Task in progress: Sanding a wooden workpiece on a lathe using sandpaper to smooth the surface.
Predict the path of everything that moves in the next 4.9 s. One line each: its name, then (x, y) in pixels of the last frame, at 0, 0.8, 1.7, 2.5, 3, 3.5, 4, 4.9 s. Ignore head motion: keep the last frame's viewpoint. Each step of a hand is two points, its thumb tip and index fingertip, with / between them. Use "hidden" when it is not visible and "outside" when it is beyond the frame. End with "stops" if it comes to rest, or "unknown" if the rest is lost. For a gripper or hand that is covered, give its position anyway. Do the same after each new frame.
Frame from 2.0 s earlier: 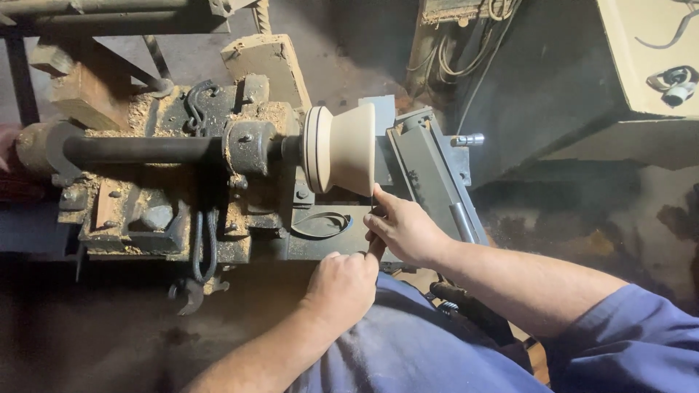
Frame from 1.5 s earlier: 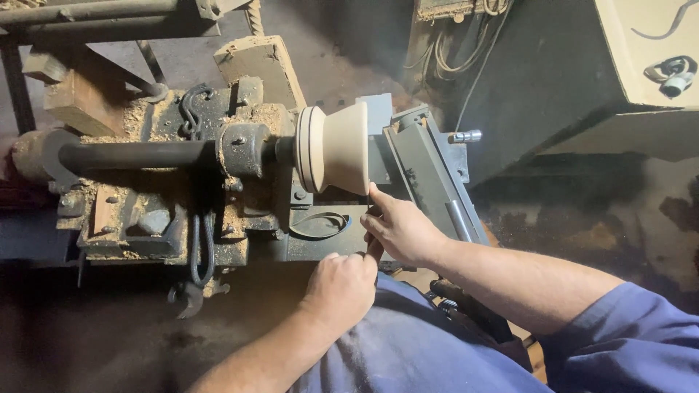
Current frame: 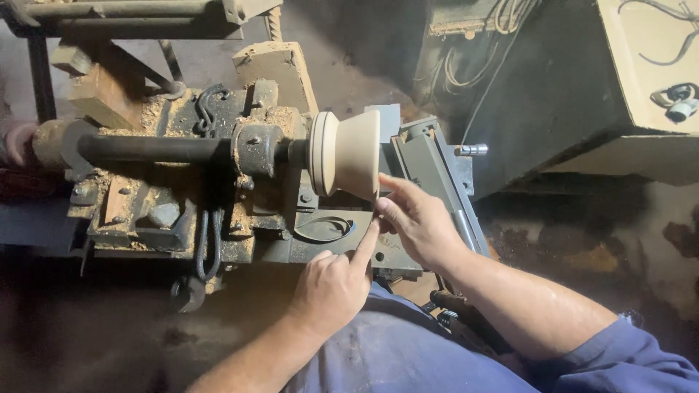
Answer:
reddish sandpaper stick: (375, 227) (360, 199) (342, 185) (335, 196) (352, 189) (362, 181) (323, 200) (306, 196)
left hand: (352, 266)/(375, 225) (350, 238)/(359, 182) (339, 215)/(331, 159) (330, 225)/(325, 178) (345, 225)/(344, 166) (358, 228)/(361, 167) (319, 230)/(327, 231) (305, 223)/(296, 170)
right hand: (379, 207)/(375, 177) (365, 166)/(376, 142) (333, 145)/(340, 123) (321, 160)/(324, 131) (353, 155)/(353, 123) (365, 159)/(366, 124) (318, 161)/(320, 125) (311, 158)/(306, 126)

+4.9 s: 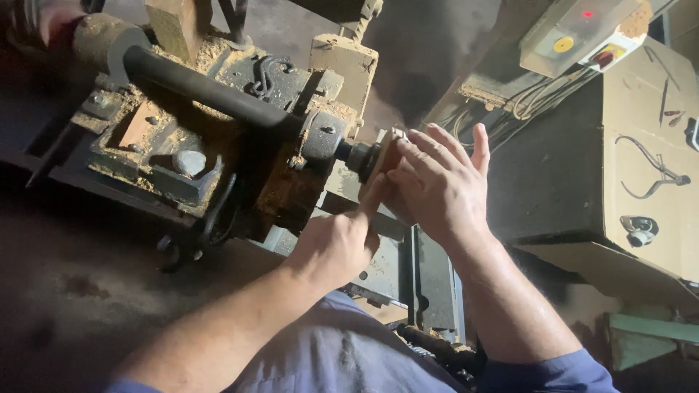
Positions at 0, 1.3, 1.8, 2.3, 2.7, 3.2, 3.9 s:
reddish sandpaper stick: (374, 205) (351, 215) (349, 236) (333, 290) (348, 297) (317, 298) (326, 293)
left hand: (364, 231)/(375, 177) (353, 241)/(364, 183) (321, 282)/(343, 232) (303, 324)/(328, 287) (312, 336)/(340, 304) (284, 334)/(316, 303) (288, 327)/(322, 293)
right hand: (390, 171)/(401, 142) (365, 168)/(363, 156) (437, 262)/(448, 242) (387, 293)/(392, 270) (359, 324)/(355, 285) (354, 314)/(353, 279) (352, 311)/(359, 287)

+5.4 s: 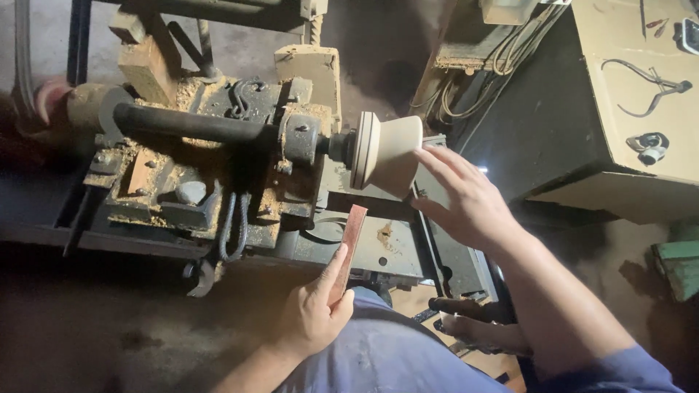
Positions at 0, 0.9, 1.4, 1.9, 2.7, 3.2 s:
reddish sandpaper stick: (347, 253) (324, 280) (308, 280) (343, 264) (345, 276) (353, 267)
left hand: (349, 294)/(344, 248) (324, 322)/(320, 277) (314, 322)/(302, 282) (346, 304)/(341, 266) (349, 317)/(342, 278) (356, 308)/(350, 268)
right hand: (417, 204)/(417, 151) (399, 199)/(398, 154) (425, 109)/(398, 114) (433, 116)/(409, 131) (409, 169)/(399, 180) (412, 158)/(414, 155)

